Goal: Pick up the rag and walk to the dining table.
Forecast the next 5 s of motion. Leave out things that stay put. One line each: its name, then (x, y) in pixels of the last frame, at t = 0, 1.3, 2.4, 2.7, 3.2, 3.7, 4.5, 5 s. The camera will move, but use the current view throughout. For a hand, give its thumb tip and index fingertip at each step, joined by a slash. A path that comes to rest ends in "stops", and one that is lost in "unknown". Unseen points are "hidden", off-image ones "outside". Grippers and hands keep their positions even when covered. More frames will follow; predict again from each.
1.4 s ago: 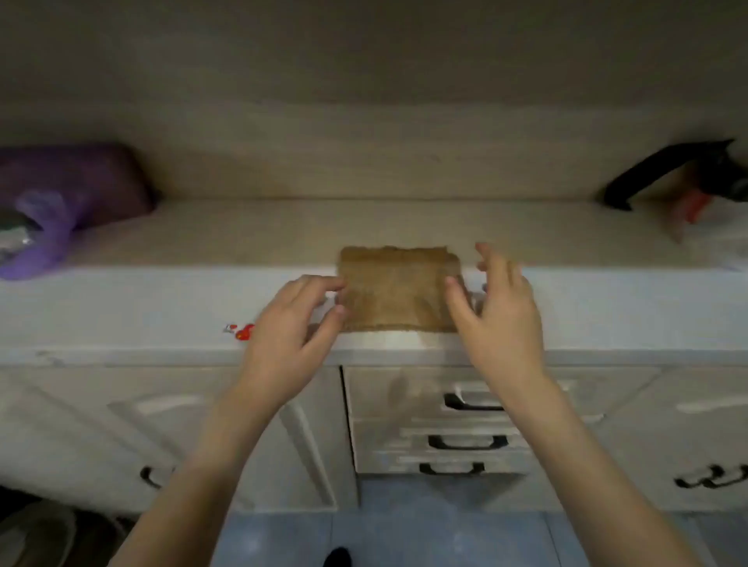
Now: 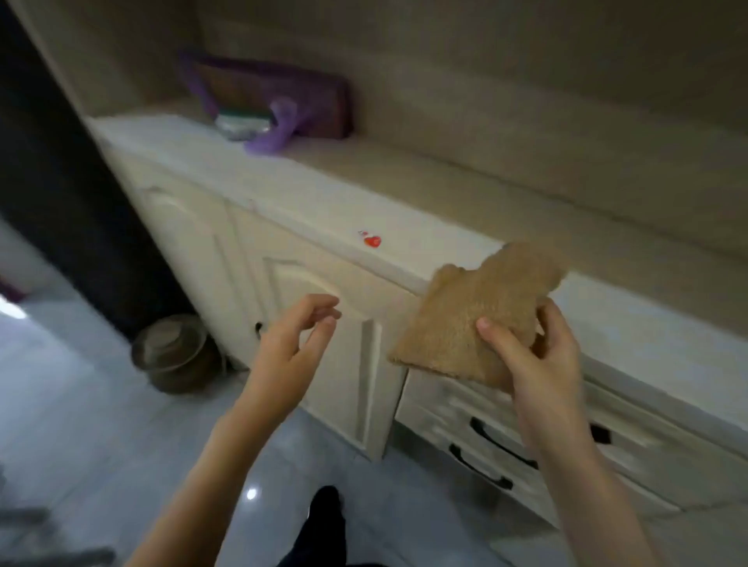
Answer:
brown rag: (479, 318) (207, 403) outside outside outside outside outside outside
left hand: (332, 321)/(341, 307) outside outside outside outside outside outside outside
right hand: (482, 317)/(503, 291) (196, 392)/(200, 373) outside outside outside outside outside outside

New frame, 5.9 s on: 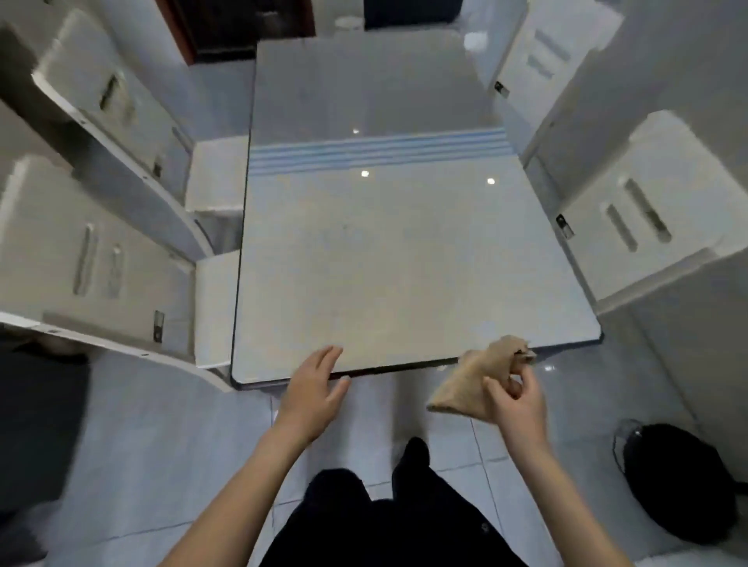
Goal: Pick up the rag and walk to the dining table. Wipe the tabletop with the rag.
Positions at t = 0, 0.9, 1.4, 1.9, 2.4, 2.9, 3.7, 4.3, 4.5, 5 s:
brown rag: (479, 379) (438, 319) (548, 303) (518, 324) (516, 243) (492, 169) (485, 192) (478, 266) (518, 303) (422, 167)
left hand: (346, 376)/(339, 348) (384, 324)/(377, 305) (433, 310)/(434, 291) (437, 309)/(438, 289) (435, 310)/(438, 286) (433, 308)/(440, 284) stops
right hand: (486, 384)/(491, 373) (411, 330)/(412, 304) (518, 301)/(528, 282) (487, 338)/(488, 308) (492, 257)/(490, 232) (467, 168)/(475, 153) (464, 204)/(459, 185) (464, 298)/(446, 271) (514, 338)/(486, 309) (396, 171)/(401, 155)

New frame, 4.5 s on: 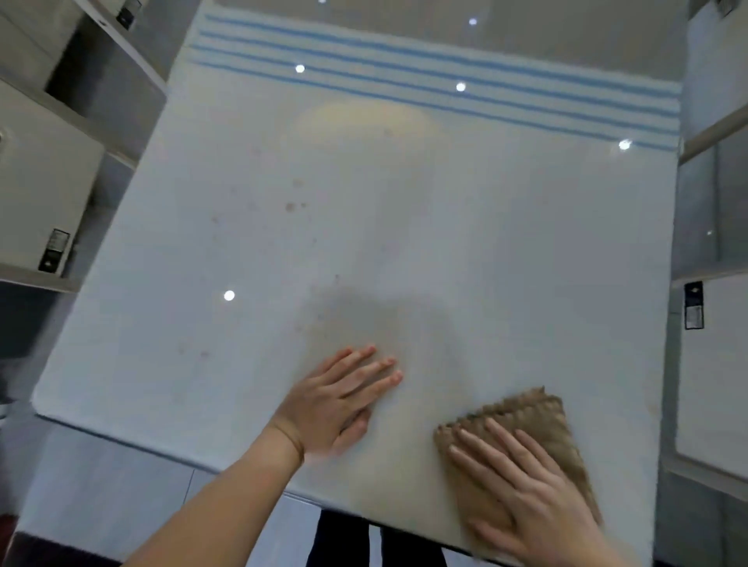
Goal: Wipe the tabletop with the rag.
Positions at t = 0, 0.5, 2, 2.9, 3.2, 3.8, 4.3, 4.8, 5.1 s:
brown rag: (517, 468) (475, 128) (517, 189) (586, 190) (504, 351) (478, 133) (393, 219) (275, 231) (482, 176)
right hand: (475, 527)/(456, 449) (421, 123)/(448, 92) (469, 202)/(477, 160) (534, 189)/(550, 153) (448, 380)/(450, 324) (417, 129)/(446, 97) (357, 254)/(344, 210) (236, 279)/(223, 238) (432, 192)/(444, 150)

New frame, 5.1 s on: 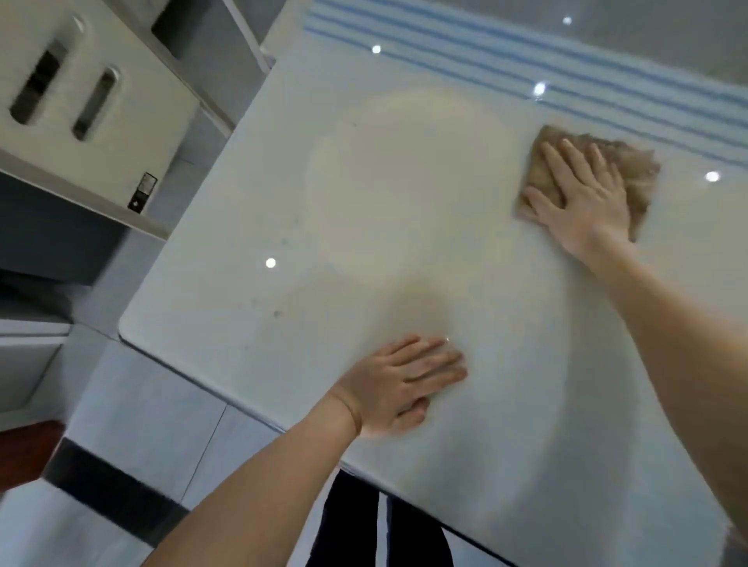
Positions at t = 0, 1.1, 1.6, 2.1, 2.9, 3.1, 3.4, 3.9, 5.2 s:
brown rag: (589, 184) (378, 411) (405, 215) (240, 325) (235, 305) (273, 184) (421, 153) (251, 185) (235, 208)
left hand: (422, 390)/(454, 362) (292, 326)/(313, 284) (161, 288)/(157, 248) (152, 286)/(157, 246) (152, 284)/(154, 245) (154, 284)/(156, 245) stops
right hand: (529, 192)/(549, 151) (323, 439)/(328, 379) (352, 215)/(379, 175) (201, 361)/(195, 314) (201, 350)/(187, 309) (238, 213)/(236, 174) (376, 150)/(406, 121) (218, 226)/(206, 187) (210, 253)/(193, 209)

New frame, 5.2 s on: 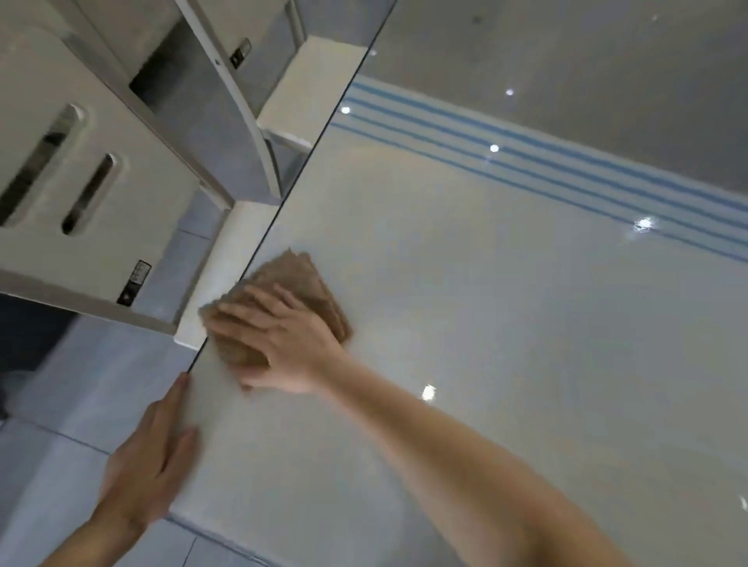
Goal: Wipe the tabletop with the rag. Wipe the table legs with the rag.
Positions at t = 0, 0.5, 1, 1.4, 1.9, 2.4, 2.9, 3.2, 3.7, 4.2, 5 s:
brown rag: (275, 318) (638, 264) (725, 489) (364, 448) (414, 319) (421, 400) (337, 484) (340, 481) (346, 565) outside outside
right hand: (249, 375)/(226, 323) (582, 257)/(605, 221) (660, 451)/(690, 414) (299, 474)/(312, 414) (356, 318)/(376, 274) (363, 385)/(393, 342) (284, 485)/(305, 424) (355, 457)/(390, 426) (363, 560)/outside outside outside

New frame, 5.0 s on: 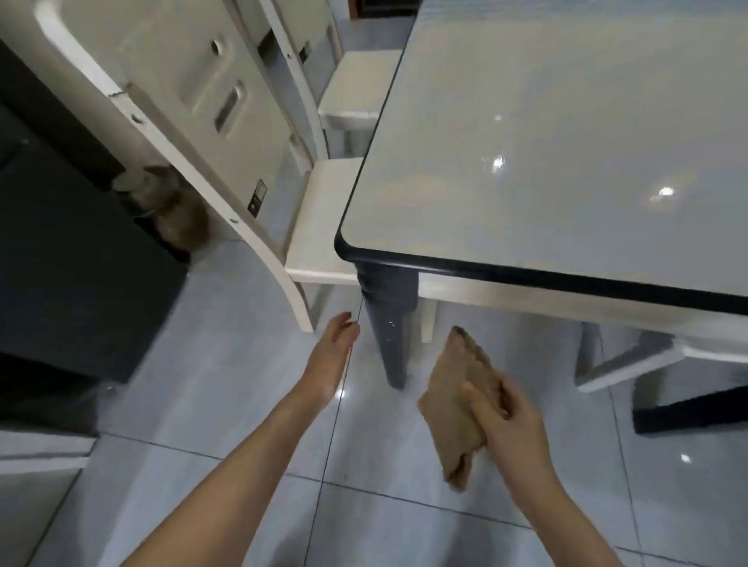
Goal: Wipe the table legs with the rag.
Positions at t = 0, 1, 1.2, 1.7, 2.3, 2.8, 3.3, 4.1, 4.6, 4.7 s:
brown rag: (459, 403) (394, 350) (396, 327) (404, 328) (395, 343) (394, 343) (395, 341) (390, 366) (394, 370) (394, 358)
left hand: (360, 320)/(353, 310) (366, 313)/(385, 293) (368, 310)/(384, 292) (369, 308)/(384, 288) (370, 306)/(382, 286) (373, 305)/(381, 284) (378, 329)/(384, 299) (381, 332)/(386, 316) (382, 336)/(385, 314) (384, 338)/(386, 314)
right hand: (464, 387)/(469, 385) (392, 344)/(400, 329) (401, 319)/(411, 303) (394, 318)/(405, 318) (386, 339)/(407, 312) (389, 338)/(404, 326) (391, 337)/(407, 327) (403, 362)/(401, 350) (407, 366)/(410, 347) (408, 358)/(411, 339)

